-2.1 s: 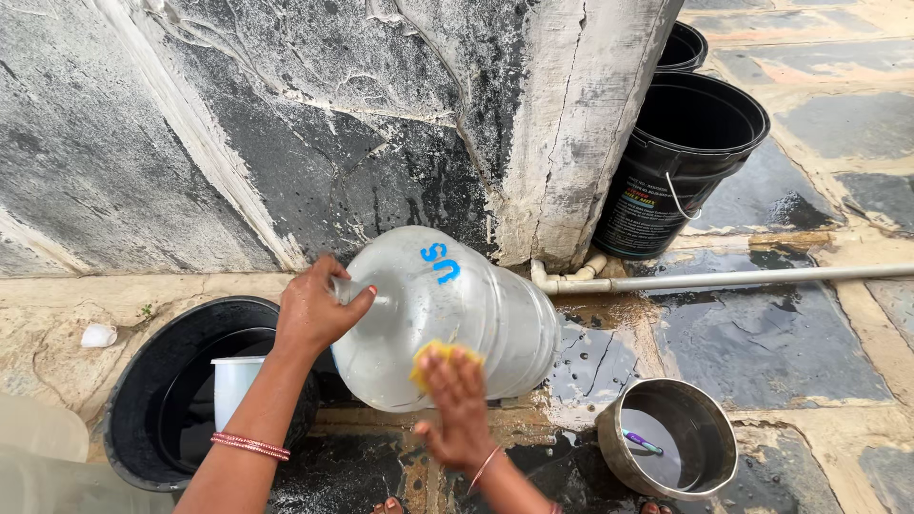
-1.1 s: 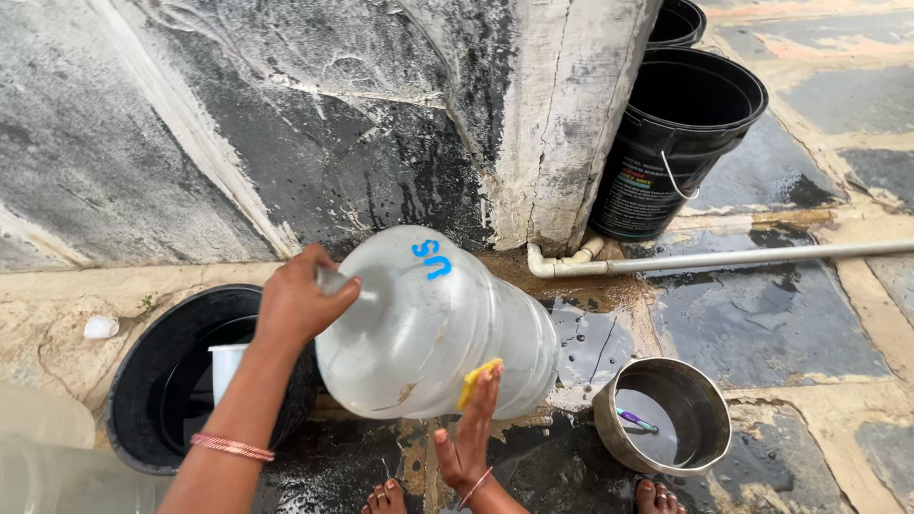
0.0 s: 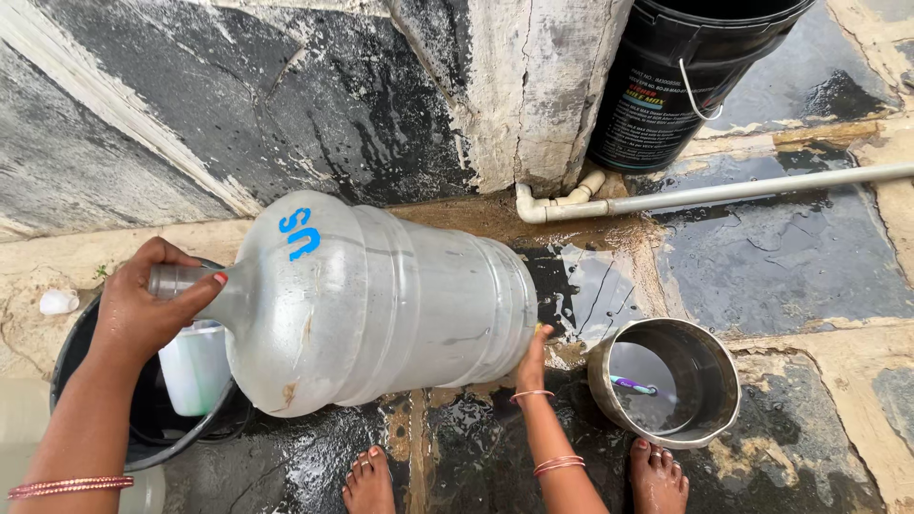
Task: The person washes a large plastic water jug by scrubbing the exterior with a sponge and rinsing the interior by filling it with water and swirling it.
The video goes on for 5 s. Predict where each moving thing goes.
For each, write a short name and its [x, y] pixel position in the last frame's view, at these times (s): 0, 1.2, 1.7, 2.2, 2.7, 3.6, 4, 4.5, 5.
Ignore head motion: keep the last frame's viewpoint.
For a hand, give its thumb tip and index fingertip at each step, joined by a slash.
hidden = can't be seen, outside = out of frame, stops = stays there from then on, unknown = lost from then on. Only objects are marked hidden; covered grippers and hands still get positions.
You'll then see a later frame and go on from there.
large clear plastic water jug with blue lettering: [378, 306] [373, 322] [348, 345] [356, 326] [378, 309] [376, 304] [382, 323] [382, 315] [366, 323]
yellow sponge: [538, 330] [357, 356] [319, 253] [393, 299] [413, 303] [538, 306] [543, 313] [397, 286] [369, 416]
left hand: [221, 282]/[193, 275] [260, 268]/[227, 263] [252, 268]/[224, 264] [251, 272]/[224, 261] [254, 269]/[227, 258] [221, 271]/[202, 268] [230, 267]/[194, 252] [257, 266]/[214, 240] [252, 265]/[216, 254]
right hand: [536, 320]/[537, 313] [318, 458]/[347, 345] [274, 313]/[313, 243] [364, 368]/[392, 280] [411, 356]/[432, 283] [523, 314]/[545, 295] [573, 303]/[541, 306] [388, 325]/[410, 255] [326, 487]/[360, 398]

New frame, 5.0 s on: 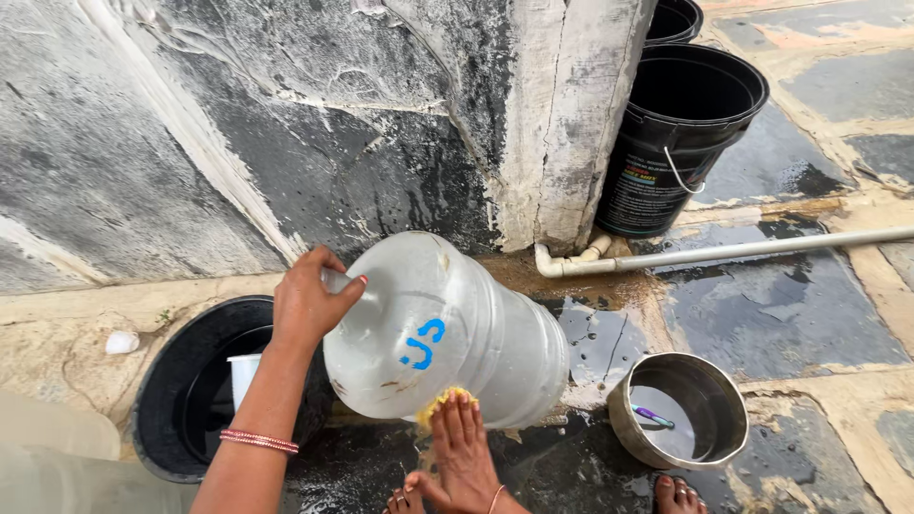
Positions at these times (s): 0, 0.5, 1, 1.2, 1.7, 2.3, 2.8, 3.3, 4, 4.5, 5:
large clear plastic water jug with blue lettering: [443, 331] [443, 330] [439, 327] [441, 328] [434, 318] [433, 316] [473, 337] [460, 332] [466, 313] stops
yellow sponge: [444, 407] [481, 311] [543, 321] [571, 341] [552, 373] [567, 352] [609, 348] [555, 326] [562, 361] [558, 373] [553, 388]
left hand: [363, 283]/[336, 274] [358, 281]/[334, 275] [359, 283]/[338, 273] [353, 281]/[330, 273] [347, 280]/[322, 273] [342, 256]/[322, 260] [381, 253]/[337, 244] [526, 311]/[513, 288] [519, 295]/[512, 276] [523, 289]/[516, 273] [523, 287]/[518, 273]
right hand: [411, 465]/[438, 391] [472, 339]/[490, 297] [548, 333]/[554, 319] [572, 340]/[559, 338] [526, 392]/[558, 362] [588, 347]/[563, 334] [587, 346]/[601, 346] [546, 342]/[564, 314] [559, 358]/[540, 363] [561, 357]/[537, 359] [573, 382]/[548, 372]

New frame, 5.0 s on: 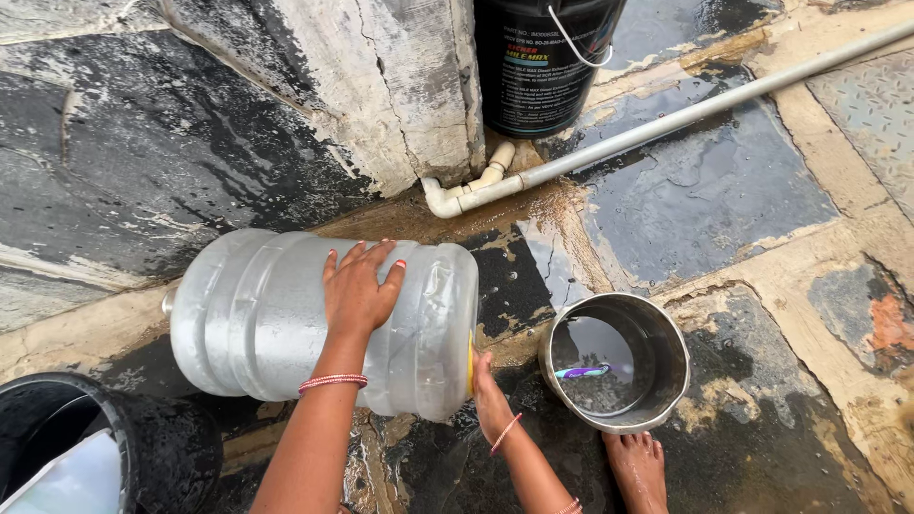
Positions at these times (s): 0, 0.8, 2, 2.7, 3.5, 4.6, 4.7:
large clear plastic water jug with blue lettering: [323, 320] [327, 320] [320, 327] [330, 324] [308, 387] [292, 335] [292, 340]
yellow sponge: [471, 366] [476, 309] hidden [438, 272] [422, 440] [432, 308] [429, 308]
left hand: [399, 267]/[393, 245] [400, 268]/[394, 246] [401, 272]/[394, 248] [400, 275]/[397, 250] [375, 408]/[360, 353] [339, 338]/[344, 307] [337, 338]/[341, 306]
right hand: [489, 359]/[465, 343] [471, 326]/[472, 312] [459, 260]/[449, 244] [448, 289]/[442, 263] [416, 458]/[390, 427] [446, 305]/[436, 301] [441, 306]/[424, 301]

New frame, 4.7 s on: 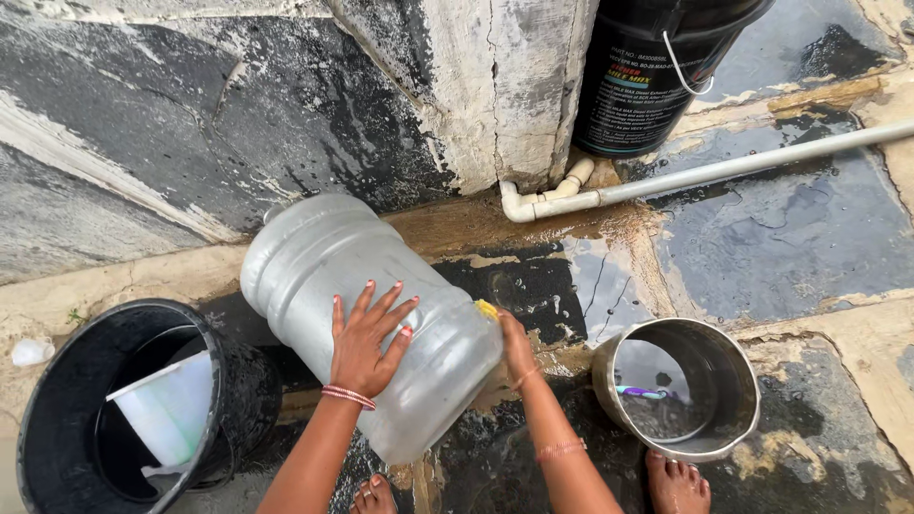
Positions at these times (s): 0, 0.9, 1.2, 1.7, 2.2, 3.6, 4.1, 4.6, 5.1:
large clear plastic water jug with blue lettering: [368, 320] [378, 331] [378, 345] [384, 343] [393, 329] [408, 370] [419, 385] [422, 382] [418, 369]
yellow sponge: [487, 310] [504, 296] [448, 430] [503, 319] hidden [484, 342] [413, 328] [502, 322] [529, 324]
left hand: [409, 325]/[415, 296] [419, 387]/[396, 341] [437, 336]/[429, 303] [434, 349]/[437, 315] [455, 331]/[452, 293] [364, 310]/[322, 292] [327, 370]/[323, 339] [304, 352]/[327, 325] [333, 365]/[306, 323]
right hand: [500, 310]/[482, 302] [519, 293]/[497, 286] [459, 458]/[423, 433] [520, 326]/[500, 310] [535, 330]/[513, 322] [478, 371]/[490, 321] [384, 356]/[407, 314] [471, 336]/[515, 293] [516, 349]/[541, 309]

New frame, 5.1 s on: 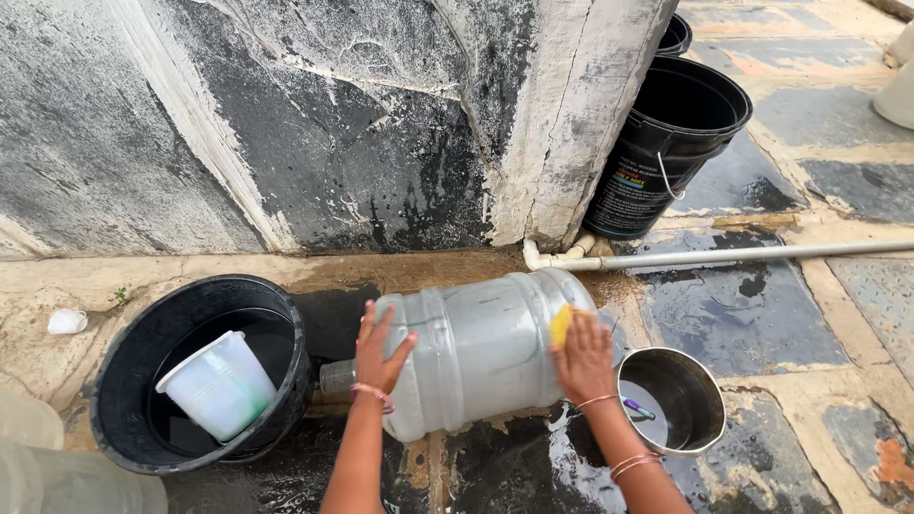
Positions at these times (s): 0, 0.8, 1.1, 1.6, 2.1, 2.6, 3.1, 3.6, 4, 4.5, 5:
yellow sponge: [564, 326] [439, 336] [528, 323] [435, 349] [432, 324] [548, 305] [589, 312] [597, 296] [437, 354] [520, 327] [583, 316]
left hand: [414, 337]/[391, 305] [403, 338]/[360, 330] [406, 336]/[368, 329] [406, 332]/[376, 322] [394, 326]/[375, 314] [396, 318]/[375, 308] [405, 329]/[374, 312] [420, 340]/[383, 314] [414, 332]/[381, 308] [415, 333]/[384, 309] [401, 334]/[378, 312]
right hand: [552, 345]/[574, 314] [434, 365]/[444, 331] [525, 340]/[539, 307] [430, 376]/[427, 341] [418, 355]/[413, 327] [532, 316]/[561, 291] [576, 326]/[601, 296] [586, 296]/[603, 295] [446, 374]/[445, 343] [480, 336]/[504, 305] [563, 332]/[591, 299]

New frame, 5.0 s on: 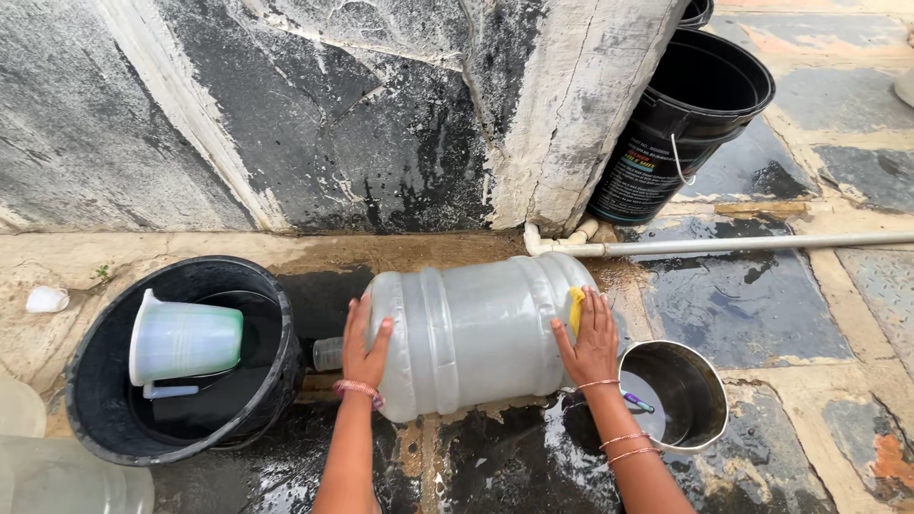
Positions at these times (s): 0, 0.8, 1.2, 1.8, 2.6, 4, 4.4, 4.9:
yellow sponge: [578, 310] [580, 288] [451, 327] [440, 364] [574, 294] [437, 328] [418, 324] [572, 318]
left hand: [389, 322]/[365, 298] [398, 326]/[363, 308] [393, 322]/[362, 303] [401, 317]/[370, 299] [395, 328]/[351, 310] [400, 320]/[357, 300] stops
right hand: [557, 325]/[588, 292] [566, 298]/[582, 277] [439, 368]/[455, 325] [413, 418]/[427, 366] [541, 304]/[573, 284] [445, 352]/[434, 341] [419, 360]/[411, 333] [561, 341]/[571, 323]

